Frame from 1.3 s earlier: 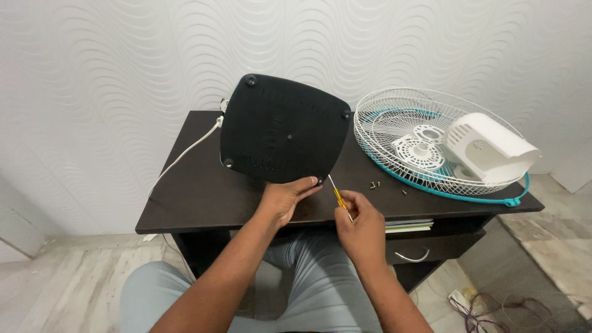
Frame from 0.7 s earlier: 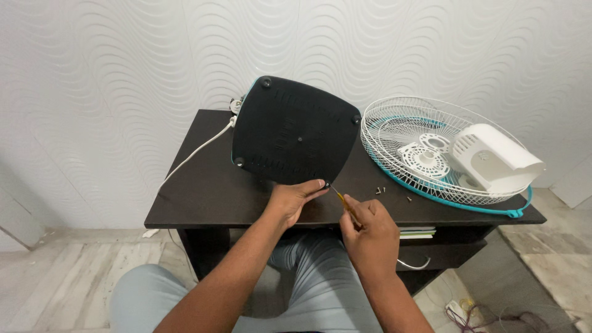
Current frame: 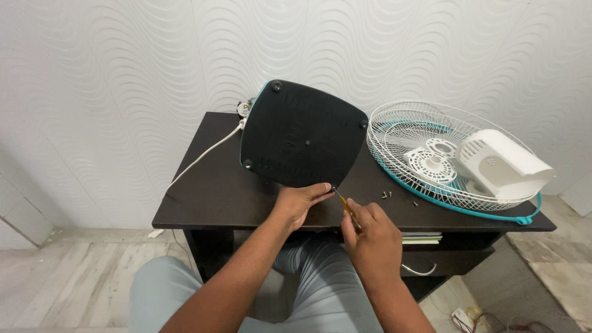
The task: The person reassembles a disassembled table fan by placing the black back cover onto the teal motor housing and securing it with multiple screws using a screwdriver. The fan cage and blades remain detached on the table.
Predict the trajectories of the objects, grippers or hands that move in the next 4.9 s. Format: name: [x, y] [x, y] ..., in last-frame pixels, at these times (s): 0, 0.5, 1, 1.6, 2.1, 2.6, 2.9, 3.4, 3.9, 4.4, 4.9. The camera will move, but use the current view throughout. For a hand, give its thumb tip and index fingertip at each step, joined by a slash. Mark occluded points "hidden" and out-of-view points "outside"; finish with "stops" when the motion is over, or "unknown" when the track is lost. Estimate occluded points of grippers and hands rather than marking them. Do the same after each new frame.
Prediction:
left hand: [326, 186]/[327, 186] [326, 187]/[326, 186] [326, 187]/[326, 186] [327, 187]/[326, 188] [328, 187]/[326, 184] [327, 186]/[327, 187] [327, 186]/[325, 183] [327, 187]/[326, 185] [327, 189]/[323, 178] [327, 181]/[323, 173] [327, 182]/[312, 169]
right hand: [347, 214]/[349, 200] [349, 211]/[359, 208] [351, 213]/[363, 205] [352, 215]/[364, 210] [351, 216]/[365, 208] [353, 210]/[365, 204] [355, 209]/[364, 208] [354, 213]/[366, 205] [358, 207]/[367, 206] [353, 211]/[365, 207] [354, 213]/[366, 205]

